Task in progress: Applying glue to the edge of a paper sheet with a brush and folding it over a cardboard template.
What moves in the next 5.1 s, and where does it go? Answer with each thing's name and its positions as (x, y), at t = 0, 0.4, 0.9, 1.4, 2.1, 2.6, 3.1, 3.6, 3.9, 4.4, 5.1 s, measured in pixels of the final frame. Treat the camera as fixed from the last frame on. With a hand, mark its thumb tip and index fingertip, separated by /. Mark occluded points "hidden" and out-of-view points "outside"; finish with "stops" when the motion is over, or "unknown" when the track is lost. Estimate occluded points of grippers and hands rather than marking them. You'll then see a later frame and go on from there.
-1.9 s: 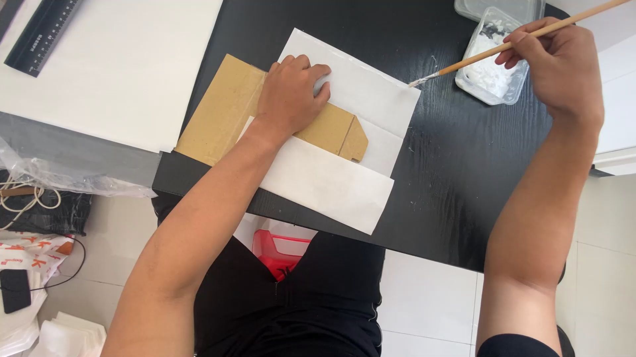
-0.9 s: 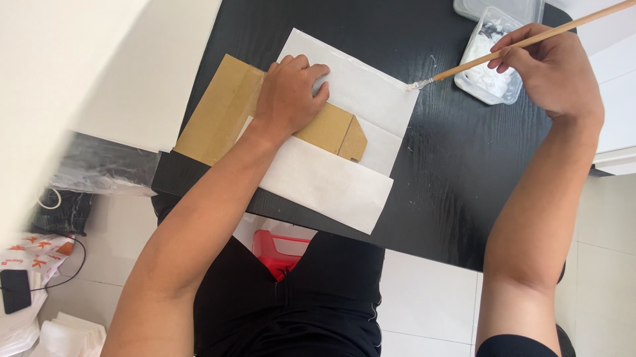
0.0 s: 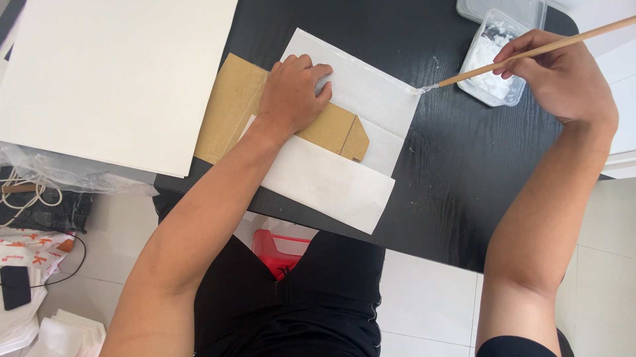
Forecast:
wooden glue brush: (527, 55) (530, 48) (519, 32) (510, 27) (512, 34) (524, 54) (524, 58) (527, 65) (524, 51) (569, 46) (547, 42)
right hand: (511, 68)/(497, 65) (535, 57)/(519, 47) (512, 24)/(499, 27) (501, 22)/(498, 20) (493, 39)/(490, 35) (513, 53)/(507, 56) (506, 67)/(501, 65) (508, 73)/(500, 73) (517, 57)/(512, 47) (580, 48)/(573, 42) (557, 45)/(550, 40)

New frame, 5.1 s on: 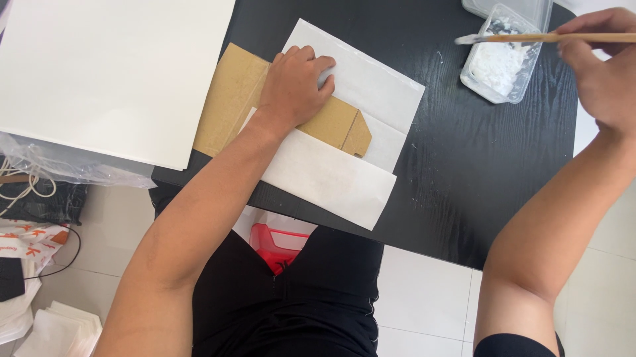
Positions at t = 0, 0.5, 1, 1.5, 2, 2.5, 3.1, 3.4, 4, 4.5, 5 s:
wooden glue brush: (556, 38) (525, 53) (525, 52) (522, 53) (516, 33) (478, 35) (432, 47) (447, 6) (411, 11) (403, 15) (411, 17)
right hand: (567, 41)/(560, 36) (498, 64)/(483, 62) (499, 62)/(485, 57) (487, 63)/(478, 62) (498, 36)/(491, 33) (443, 24)/(435, 31) (409, 42)/(410, 40) (414, 8)/(413, 8) (384, 12)/(382, 8) (378, 15)/(374, 11) (385, 21)/(380, 16)

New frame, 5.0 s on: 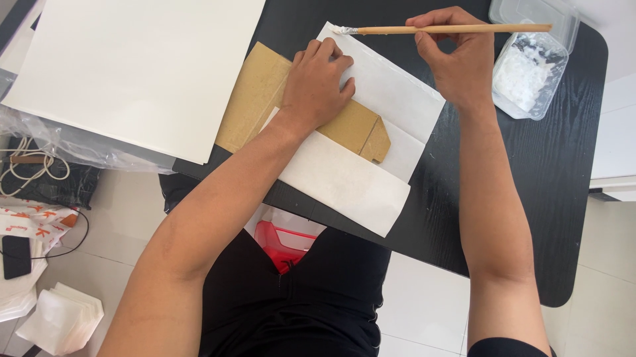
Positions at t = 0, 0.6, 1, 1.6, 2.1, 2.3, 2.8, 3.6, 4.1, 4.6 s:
wooden glue brush: (443, 29) (455, 30) (460, 34) (465, 40) (470, 43) (472, 43) (470, 41) (477, 48) (514, 24) (576, 12)
left hand: (350, 78)/(347, 66) (350, 77)/(346, 67) (349, 78)/(346, 69) (349, 77)/(345, 69) (349, 78)/(346, 69) (349, 77)/(345, 68) (349, 77)/(345, 68) (349, 77)/(347, 66) (348, 76)/(346, 66) (363, 79)/(350, 75)
right hand: (417, 30)/(412, 26) (429, 24)/(422, 27) (432, 33)/(426, 32) (442, 41)/(429, 40) (441, 47)/(431, 41) (441, 39)/(433, 38) (441, 40)/(435, 32) (447, 50)/(439, 42) (485, 14)/(481, 12) outside

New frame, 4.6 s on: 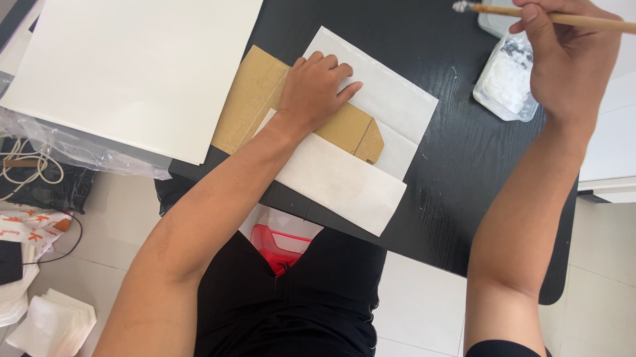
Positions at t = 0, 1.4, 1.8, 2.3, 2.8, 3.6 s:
wooden glue brush: (556, 18) (517, 140) stops
left hand: (358, 83)/(345, 78) (244, 67)/(261, 80) (119, 114)/(119, 101) (138, 182)/(145, 199) (157, 178)/(166, 182) (197, 151)/(176, 120)
right hand: outside/(518, 2) (571, 175)/(580, 115) (380, 115)/(363, 84) (252, 38)/(260, 24) (241, 16)/(260, 14) (224, 6)/(226, 9)

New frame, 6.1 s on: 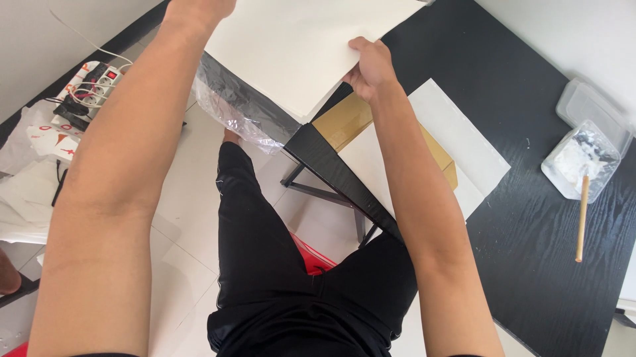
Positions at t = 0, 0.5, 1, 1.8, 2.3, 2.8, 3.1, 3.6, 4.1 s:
folded white paper sheet: (427, 174) (427, 174) (427, 174) (432, 187) (432, 175) (427, 173) (429, 167) stops
brown cardboard template: (380, 133) (380, 133) (380, 133) (390, 143) (390, 138) (398, 136) (413, 127) stops
stack of large cream paper sheets: (303, 45) (306, 41) (308, 64) stops
right hand: (352, 42)/(357, 43) (340, 36)/(359, 43) (389, 63)/(398, 46) (424, 173)/(427, 157) (431, 168)/(430, 156) (457, 155)/(447, 150) (411, 234)/(411, 187) (376, 223)/(403, 181) (397, 216)/(422, 177)

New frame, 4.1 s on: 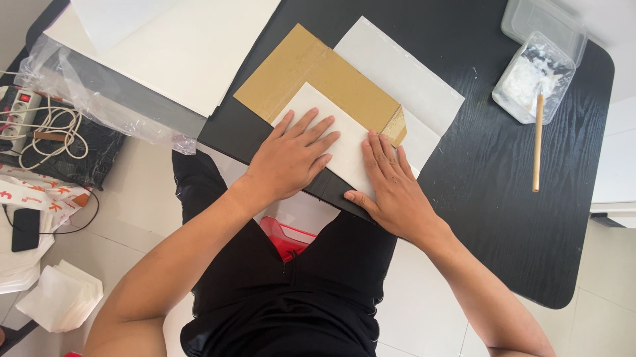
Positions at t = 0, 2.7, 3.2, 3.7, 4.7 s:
wooden glue brush: (538, 139) hidden (371, 4) (422, 3) (408, 12)
left hand: (330, 156)/(337, 136) (366, 104)/(349, 87) (374, 100)/(352, 81) (376, 100)/(359, 69) (380, 102)/(357, 58)

